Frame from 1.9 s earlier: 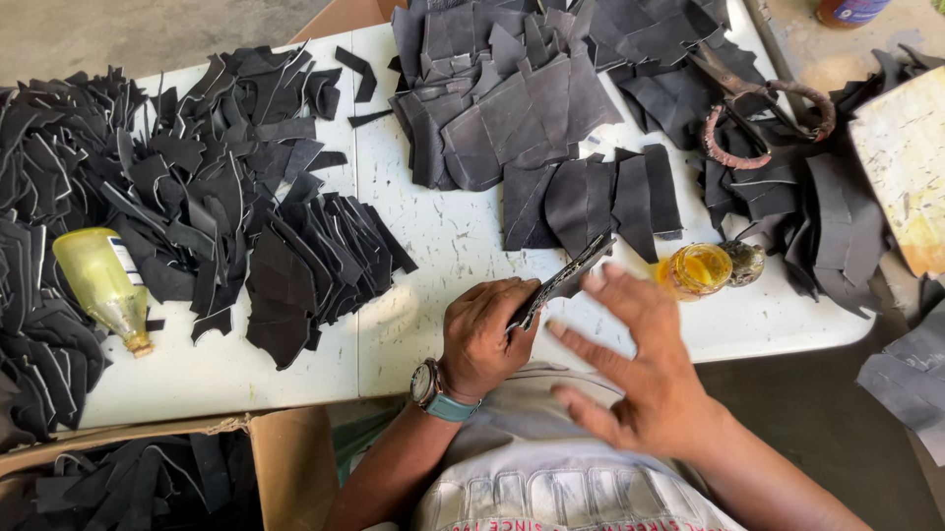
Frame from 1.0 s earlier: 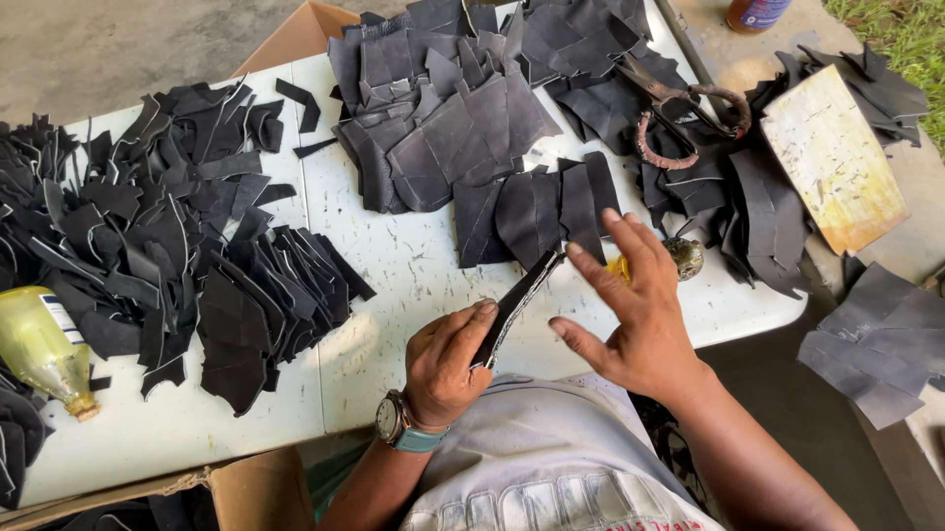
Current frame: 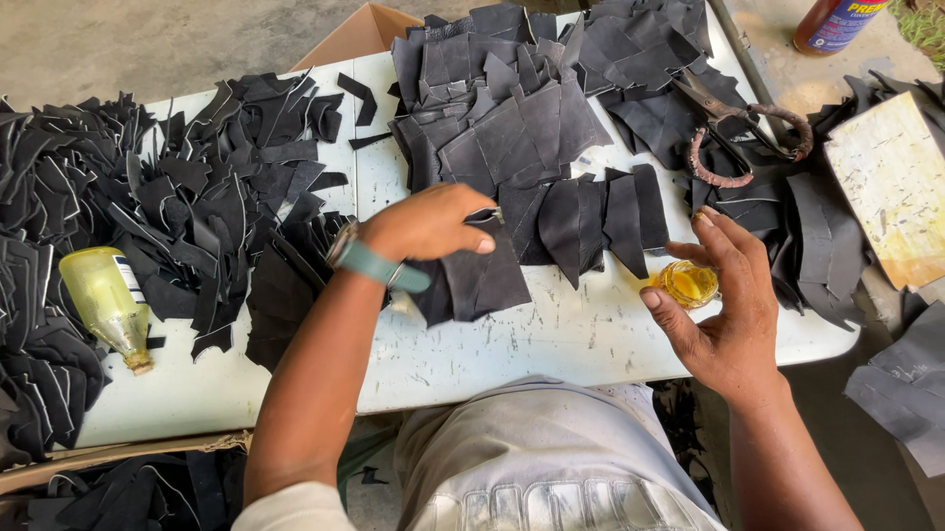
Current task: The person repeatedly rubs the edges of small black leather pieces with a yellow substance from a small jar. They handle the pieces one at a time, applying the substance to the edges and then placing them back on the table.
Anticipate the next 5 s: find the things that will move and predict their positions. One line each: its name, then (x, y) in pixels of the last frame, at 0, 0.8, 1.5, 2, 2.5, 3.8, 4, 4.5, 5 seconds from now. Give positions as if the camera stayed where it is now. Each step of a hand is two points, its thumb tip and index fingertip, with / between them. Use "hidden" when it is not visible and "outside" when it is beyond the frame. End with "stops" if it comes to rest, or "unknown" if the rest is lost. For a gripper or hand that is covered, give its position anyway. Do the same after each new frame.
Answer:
bunch of black leather pieces: (472, 274) (495, 227) stops
bunch of black leather pieces: (276, 302) (269, 311) (264, 316) (236, 342) (442, 325) (563, 313) (568, 315) (563, 284) (577, 283)
left hand: (483, 250)/(483, 227) (345, 189)/(343, 169) (292, 299)/(268, 237) (225, 303)/(214, 293) (413, 297)/(398, 262) (532, 307)/(530, 306) (534, 319)/(533, 302) (524, 307)/(534, 277) (543, 298)/(542, 292)
right hand: (643, 290)/(702, 220) (604, 302)/(636, 234) (536, 332)/(547, 258) (546, 328)/(559, 252) (564, 342)/(558, 231) (591, 300)/(611, 228) (593, 295)/(610, 227) (680, 313)/(688, 269) (703, 344)/(712, 288)

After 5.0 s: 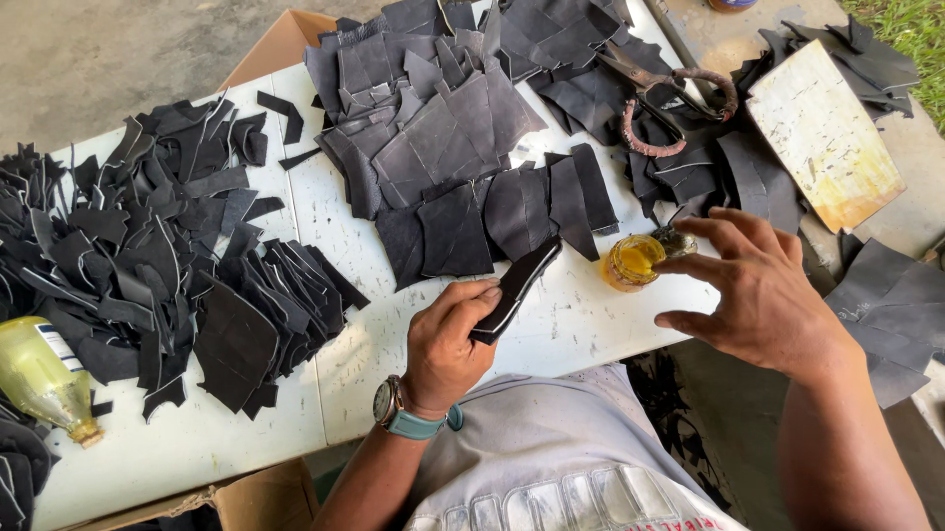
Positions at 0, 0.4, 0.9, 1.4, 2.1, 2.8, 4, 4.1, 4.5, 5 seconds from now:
left hand: (494, 304)/(491, 298) (497, 305)/(483, 304) (499, 305)/(482, 309) (497, 303)/(485, 294) (482, 309)/(492, 274) (485, 303)/(481, 296) (488, 306)/(471, 304) (490, 303)/(473, 304) (494, 302)/(482, 297) (489, 303)/(483, 293)
right hand: (658, 325)/(658, 269) (660, 317)/(667, 249) (570, 342)/(562, 256) (536, 378)/(517, 304) (516, 372)/(504, 311) (548, 318)/(562, 237) (652, 286)/(650, 257) (647, 283)/(649, 251) (538, 358)/(518, 293) (512, 378)/(490, 334)

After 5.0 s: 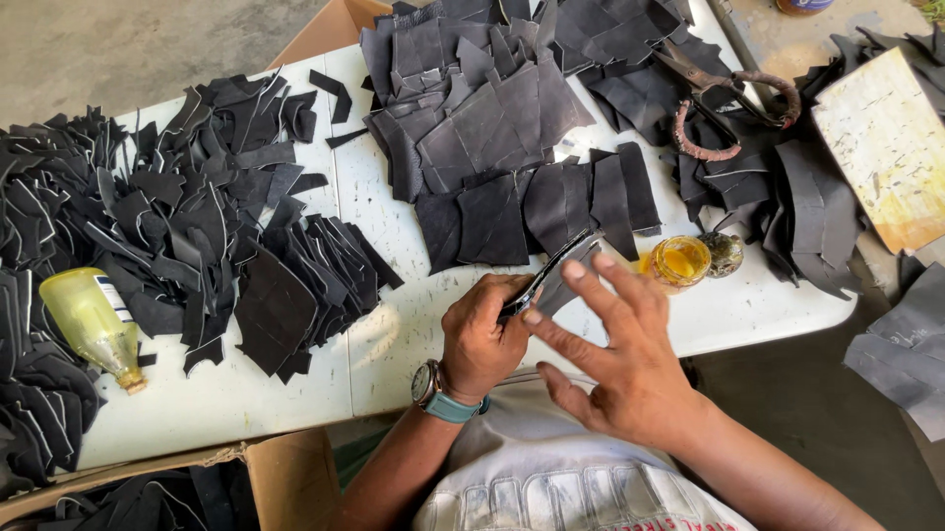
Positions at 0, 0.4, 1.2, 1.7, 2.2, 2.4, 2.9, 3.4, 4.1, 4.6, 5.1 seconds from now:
bunch of black leather pieces: (554, 276) (550, 273) (542, 275) (538, 283) (545, 285) (540, 281) (534, 287) (542, 285) (543, 295) (548, 289) (547, 289)
left hand: (527, 292)/(523, 281) (524, 293)/(520, 282) (514, 293)/(514, 287) (509, 294)/(513, 291) (515, 291)/(509, 301) (515, 290)/(505, 297) (509, 295)/(508, 293) (516, 294)/(508, 296) (526, 301)/(522, 297) (523, 301)/(516, 299) (526, 300)/(515, 300)
right hand: (544, 369)/(528, 322) (539, 364)/(528, 327) (548, 374)/(534, 332) (577, 314)/(572, 262) (607, 276)/(627, 203) (570, 335)/(568, 273) (582, 322)/(542, 280) (683, 284)/(687, 256) (597, 331)/(571, 270) (622, 297)/(619, 224) (580, 346)/(568, 292)

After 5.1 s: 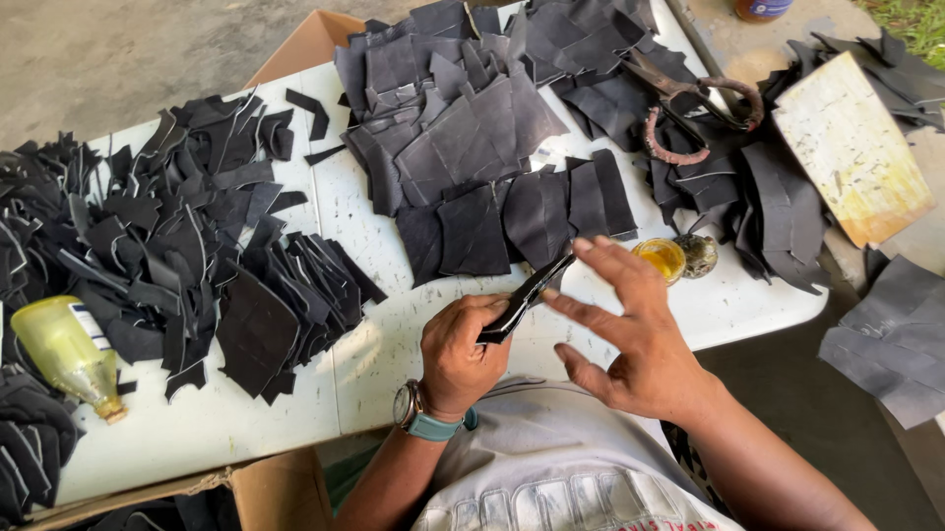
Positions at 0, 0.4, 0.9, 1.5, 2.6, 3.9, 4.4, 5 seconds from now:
bunch of black leather pieces: (526, 296) (517, 299) (518, 295) (452, 280) (384, 238) stops
bunch of black leather pieces: (257, 332) (257, 332) (257, 332) (257, 332) (257, 332) (255, 296) (251, 283) (124, 301)
left hand: (507, 308)/(496, 309) (500, 312)/(496, 303) (497, 307)/(492, 300) (415, 276)/(401, 282) (407, 274)/(418, 260) (313, 325)/(261, 294) (257, 314)/(250, 312) (120, 346)/(117, 346)
right hand: (562, 351)/(546, 298) (531, 379)/(507, 338) (519, 385)/(495, 329) (606, 292)/(651, 211) (585, 317)/(603, 230) (555, 320)/(549, 240) stops

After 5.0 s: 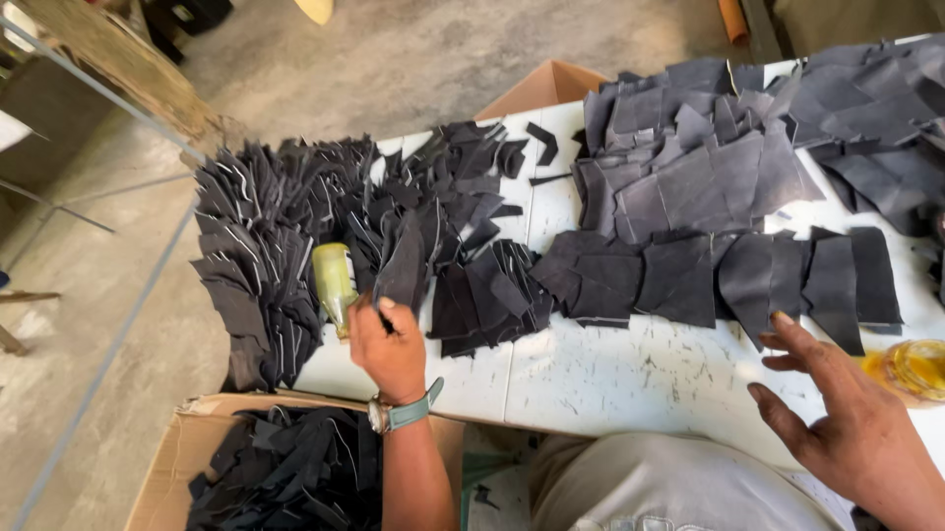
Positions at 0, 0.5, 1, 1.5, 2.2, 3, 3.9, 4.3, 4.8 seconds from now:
bunch of black leather pieces: (402, 268) (450, 285) (424, 292) (690, 373) (708, 376) (723, 375) (733, 407) (724, 398) (731, 394)
left hand: (389, 299)/(386, 298) (455, 300)/(452, 308) (400, 320)/(403, 321) (663, 353)/(642, 307) (672, 346)/(664, 340) (683, 357)/(687, 343) (706, 378)/(701, 362) (705, 388)/(713, 353) (714, 387)/(727, 357)
right hand: (758, 398)/(782, 313) (750, 391)/(770, 309) (755, 387)/(796, 303) (756, 378)/(802, 301) (753, 380)/(808, 295) (777, 364)/(840, 302) (791, 375)/(854, 299) (791, 380)/(845, 308) (807, 375)/(869, 305)

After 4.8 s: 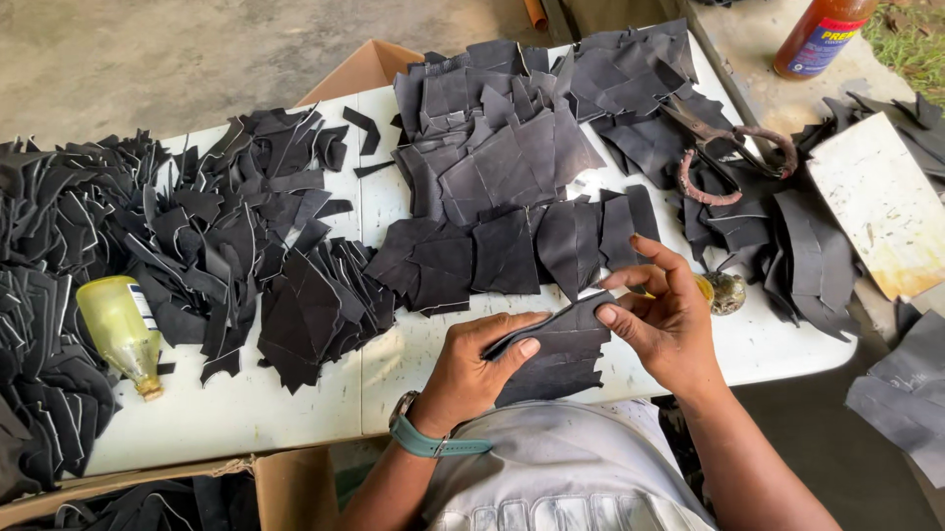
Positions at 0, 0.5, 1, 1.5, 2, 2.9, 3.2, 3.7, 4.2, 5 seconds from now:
bunch of black leather pieces: (552, 347) (556, 325) (555, 328) (567, 331) (565, 325) (544, 316) (561, 321) (561, 323) (557, 319) (553, 329)
right hand: (604, 316)/(635, 248) (670, 333)/(680, 288) (706, 357)/(712, 309) (643, 342)/(640, 271) (606, 391)/(594, 325) (703, 341)/(704, 288) (698, 379)/(696, 296) (634, 370)/(630, 295) (610, 389)/(597, 324) (662, 337)/(678, 289)

